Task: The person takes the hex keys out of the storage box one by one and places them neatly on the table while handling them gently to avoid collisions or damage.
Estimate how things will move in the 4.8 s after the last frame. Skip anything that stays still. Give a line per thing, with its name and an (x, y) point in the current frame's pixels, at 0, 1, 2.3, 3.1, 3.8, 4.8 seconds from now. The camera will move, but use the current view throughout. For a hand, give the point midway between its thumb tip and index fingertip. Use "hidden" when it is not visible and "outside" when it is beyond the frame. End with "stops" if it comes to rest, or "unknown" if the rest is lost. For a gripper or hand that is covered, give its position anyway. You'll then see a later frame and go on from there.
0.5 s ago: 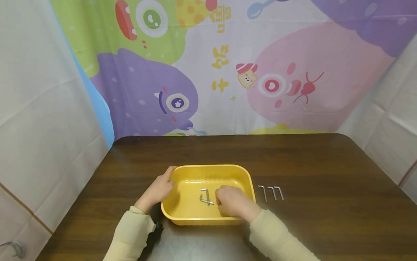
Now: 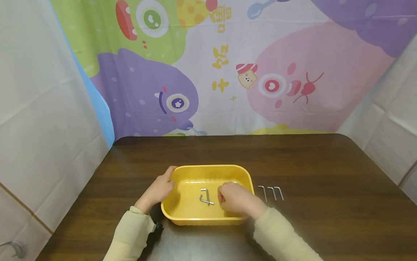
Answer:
long silver hex key: hidden hidden (252, 178) (279, 177) (289, 189) (291, 195)
right hand: (222, 198) (228, 187) (250, 164) (270, 166) (281, 177) (282, 182)

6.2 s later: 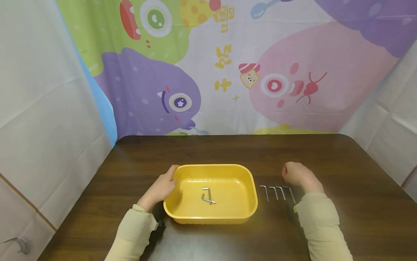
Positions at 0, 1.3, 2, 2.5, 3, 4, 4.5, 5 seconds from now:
right hand: (282, 174) (247, 169) (229, 177) (213, 186) (203, 189) (211, 198) (211, 196) (218, 198)

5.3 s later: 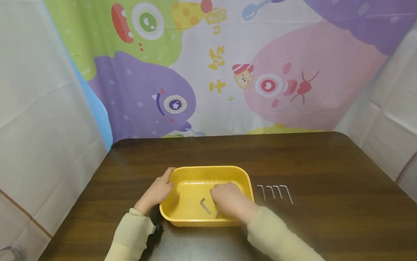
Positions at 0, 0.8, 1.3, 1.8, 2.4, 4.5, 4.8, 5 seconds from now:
silver hex key: (218, 215) (223, 198) (239, 181) (258, 173) (275, 173) (299, 195) stops
right hand: (218, 197) (222, 187) (234, 174) (253, 166) (268, 163) (289, 182) unknown

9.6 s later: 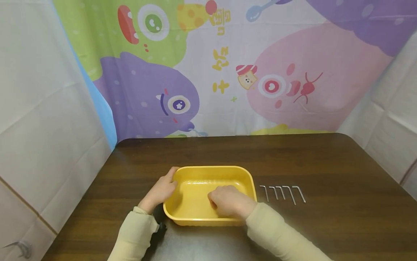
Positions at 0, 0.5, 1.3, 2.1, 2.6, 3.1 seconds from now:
thick silver hex key: hidden (222, 204) hidden (252, 173) (274, 164) (289, 166)
right hand: (217, 202) (222, 198) (231, 189) (250, 170) (271, 161) (284, 164)

